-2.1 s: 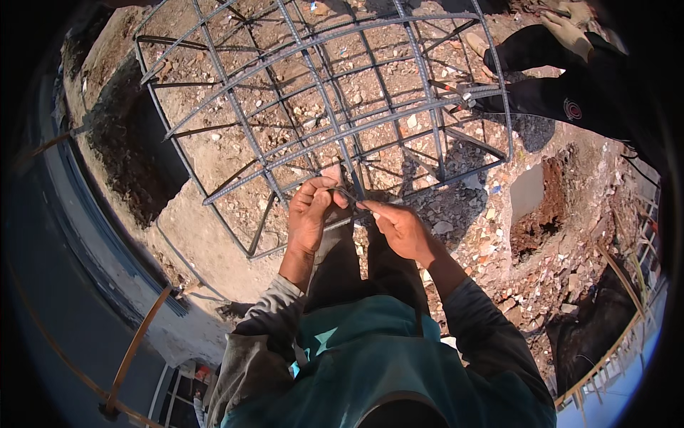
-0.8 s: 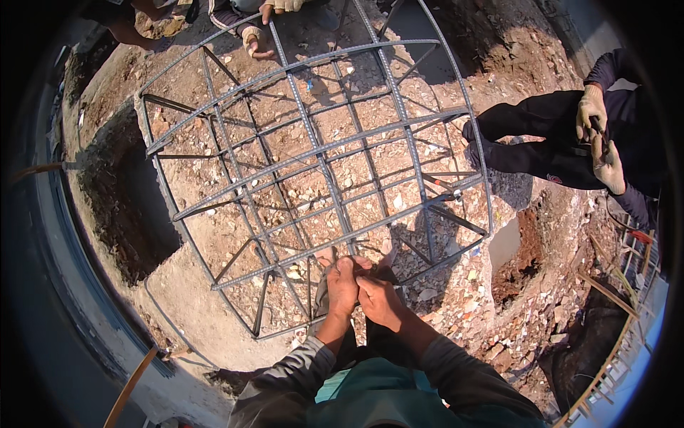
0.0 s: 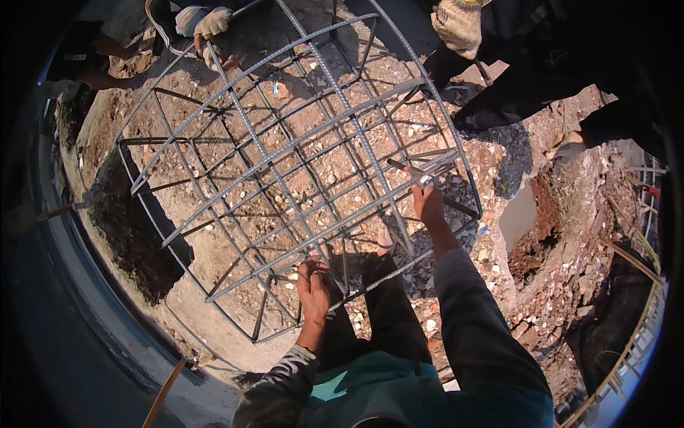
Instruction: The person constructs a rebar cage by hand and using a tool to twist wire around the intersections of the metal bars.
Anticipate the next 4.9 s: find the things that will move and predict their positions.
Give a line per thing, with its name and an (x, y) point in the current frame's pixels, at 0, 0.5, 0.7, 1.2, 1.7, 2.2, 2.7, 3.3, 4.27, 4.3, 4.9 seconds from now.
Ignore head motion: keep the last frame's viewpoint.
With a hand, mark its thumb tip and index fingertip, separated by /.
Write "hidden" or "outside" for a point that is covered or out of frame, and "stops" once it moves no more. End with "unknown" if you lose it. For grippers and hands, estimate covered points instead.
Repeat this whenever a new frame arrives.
pincers with black and orange handles: (415, 174) (374, 247) (362, 189) (321, 25) (301, 34) (333, 35) (449, 288) (402, 306) (468, 166) (468, 168) (438, 63)
bunch of thin tie wires: (312, 267) (358, 244) (341, 228) hidden hidden hidden (222, 194) (265, 331) (211, 313) (211, 314) (232, 330)
left hand: (315, 273)/(319, 261) (376, 248)/(383, 219) (353, 234)/(360, 218) (268, 171)/(247, 150) (277, 172)/(256, 150) (282, 172)/(261, 149) (234, 187)/(223, 162) (269, 331)/(265, 318) (210, 312)/(216, 312) (210, 312)/(217, 311) (228, 324)/(239, 326)
right hand: (412, 191)/(420, 195) (393, 262)/(390, 232) (363, 222)/(355, 206) (317, 30)/(320, 14) (303, 30)/(306, 20) (332, 56)/(341, 33) (447, 307)/(449, 288) (412, 321)/(417, 289) (459, 185)/(471, 171) (460, 187)/(472, 173) (431, 85)/(445, 71)

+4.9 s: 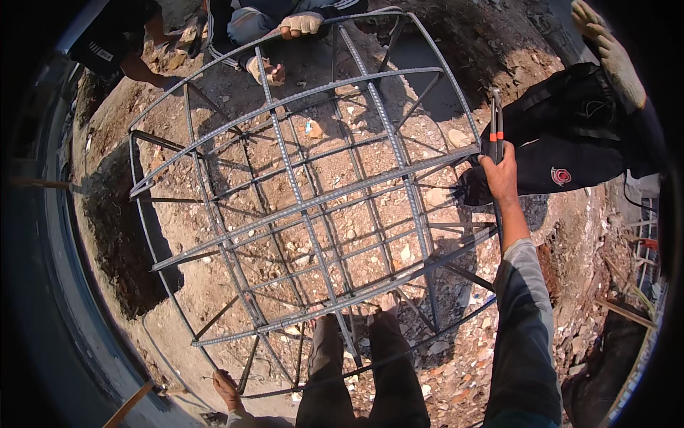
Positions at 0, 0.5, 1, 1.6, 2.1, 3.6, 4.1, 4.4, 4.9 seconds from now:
pincers with black and orange handles: (496, 134) (467, 95) (467, 105) (483, 103) (489, 337) (499, 279) stops
short piece of tie wire: hidden hidden hidden hidden hidden (394, 383) (368, 333) (374, 282) (337, 287)
bunch of thin tie wires: (217, 377) (217, 386) (214, 390) (209, 380) (212, 392) (377, 388) (299, 334) (301, 282) (296, 285)
left hand: (214, 370)/(226, 375) (209, 380)/(222, 384) (214, 385)/(214, 389) (205, 372)/(215, 374) (216, 387)/(220, 381) (386, 383)/(393, 381) (306, 332)/(302, 320) (310, 286)/(306, 278) (314, 295)/(302, 279)
right hand: (486, 156)/(498, 143) (464, 113)/(466, 116) (468, 133)/(471, 130) (470, 120)/(482, 114) (471, 355)/(488, 336) (413, 396)/(403, 380) (384, 346)/(380, 336) (386, 295)/(380, 283) (350, 285)/(345, 285)

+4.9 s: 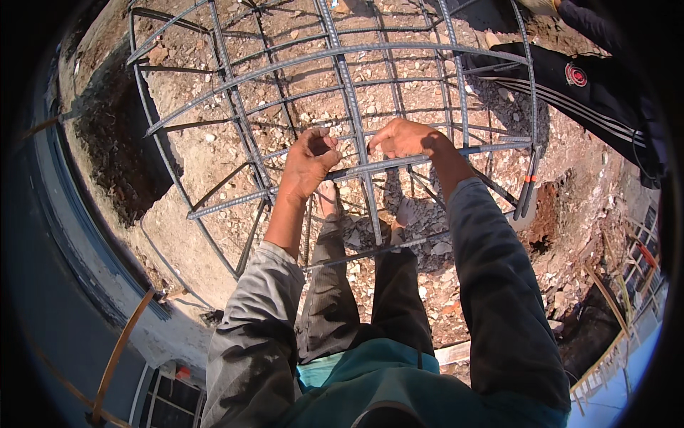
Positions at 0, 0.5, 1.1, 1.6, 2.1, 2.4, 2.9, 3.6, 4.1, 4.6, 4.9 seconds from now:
short piece of tie wire: (363, 150) (361, 163) (369, 170) (362, 175) (354, 169) (365, 167) (365, 162) (373, 168) (367, 170) (359, 170) (365, 168)
bunch of thin tie wires: (320, 142) (336, 168) (339, 165) (341, 169) (338, 168) (338, 171) (344, 171) (360, 154) (326, 152) (327, 154) (317, 153)
left hand: (340, 152)/(326, 137) (348, 171)/(345, 166) (353, 167)/(351, 162) (347, 177)/(346, 163) (348, 173)/(349, 164) (347, 172)/(349, 165) (359, 182)/(364, 164) (368, 163)/(375, 154) (332, 151)/(335, 137) (337, 153)/(336, 135) (329, 151)/(327, 134)
right hand: (379, 148)/(372, 150) (368, 162)/(364, 161) (371, 185)/(373, 185) (359, 205)/(358, 196) (353, 176)/(344, 176) (365, 169)/(358, 173) (365, 170)/(361, 191) (367, 179)/(374, 183) (382, 177)/(393, 180) (377, 178)/(384, 169) (370, 171)/(375, 176)

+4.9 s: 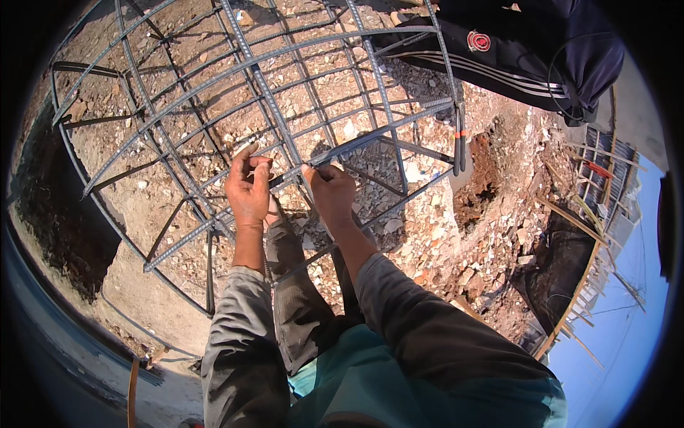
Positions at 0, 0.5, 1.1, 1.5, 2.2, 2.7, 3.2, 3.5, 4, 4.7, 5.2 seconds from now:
pincers with black and orange handles: (460, 138) (460, 138) (356, 206) (342, 195) (370, 181) (370, 189) (371, 172) (373, 167) (374, 188) (376, 169) (377, 176)
bunch of thin tie wires: (252, 168) (302, 222) (331, 226) (318, 218) hidden hidden hidden hidden hidden hidden hidden
left hand: (264, 163)/(258, 147) (310, 224)/(299, 213) (342, 213)/(349, 220) (326, 207)/(336, 207) (363, 166)/(362, 162) (364, 174)/(367, 176) (370, 160)/(375, 156) (371, 152)/(382, 155) (349, 171)/(372, 157) (352, 144)/(358, 151) (367, 149)/(370, 158)
right hand: (307, 172)/(313, 176) (455, 160)/(464, 154) (393, 220)/(392, 218) (382, 214)/(379, 213) (403, 203)/(391, 175) (405, 220)/(399, 216) (408, 193)/(397, 163) (421, 186)/(417, 177) (396, 204)/(394, 201) (420, 202)/(406, 140) (422, 199)/(421, 176)

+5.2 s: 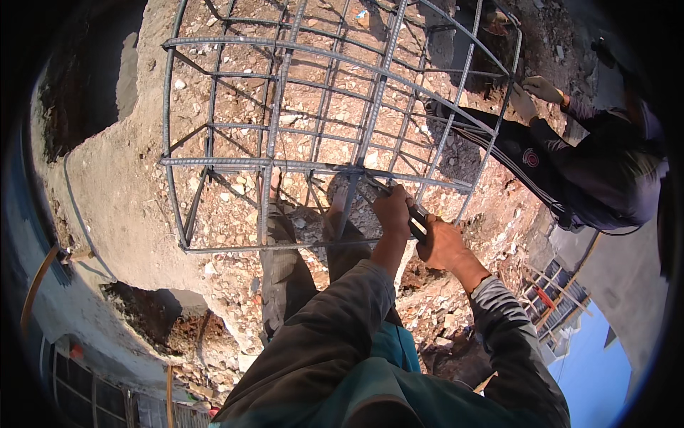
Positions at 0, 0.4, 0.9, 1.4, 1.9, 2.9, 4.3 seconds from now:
pincers with black and orange handles: (401, 209) (385, 225) (385, 225) (382, 236) (392, 223) (426, 220) (450, 259)
left hand: (404, 186)/(402, 193) (385, 203)/(390, 204) (388, 204)/(388, 208) (382, 202)/(382, 207) (391, 239)/(395, 216) (195, 94)/(212, 90) (381, 364)/(382, 362)
right hand: (426, 243)/(431, 227) (394, 258)/(383, 258) (399, 258)/(378, 253) (392, 256)/(379, 254) (376, 247)/(383, 229) (428, 223)/(445, 229) (397, 362)/(390, 352)

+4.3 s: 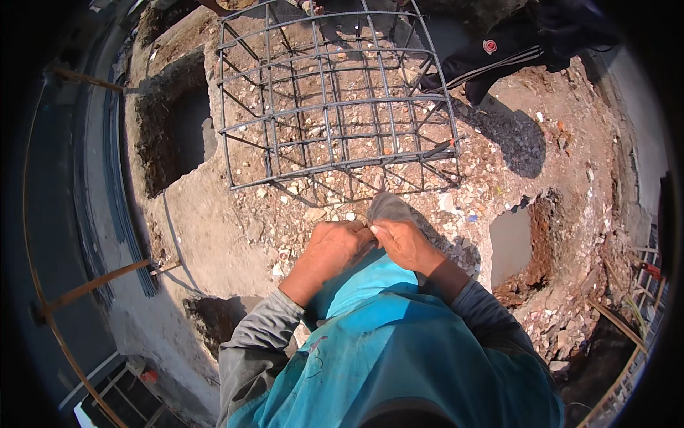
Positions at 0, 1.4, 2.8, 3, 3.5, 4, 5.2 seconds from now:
bunch of thin tie wires: (363, 228) (368, 206) (340, 218) (308, 224) (207, 200) (203, 171) (391, 121)
left hand: (364, 243)/(362, 237) (323, 174)/(339, 170) (310, 198)/(322, 188) (257, 190)/(268, 184) (167, 189)/(169, 180) (196, 162)/(200, 153) (386, 115)/(389, 119)
right hand: (379, 232)/(374, 227) (386, 222)/(370, 224) (360, 228)/(347, 233) (357, 239)/(354, 234) (380, 248)/(381, 238) (381, 278)/(380, 270) (410, 125)/(402, 120)

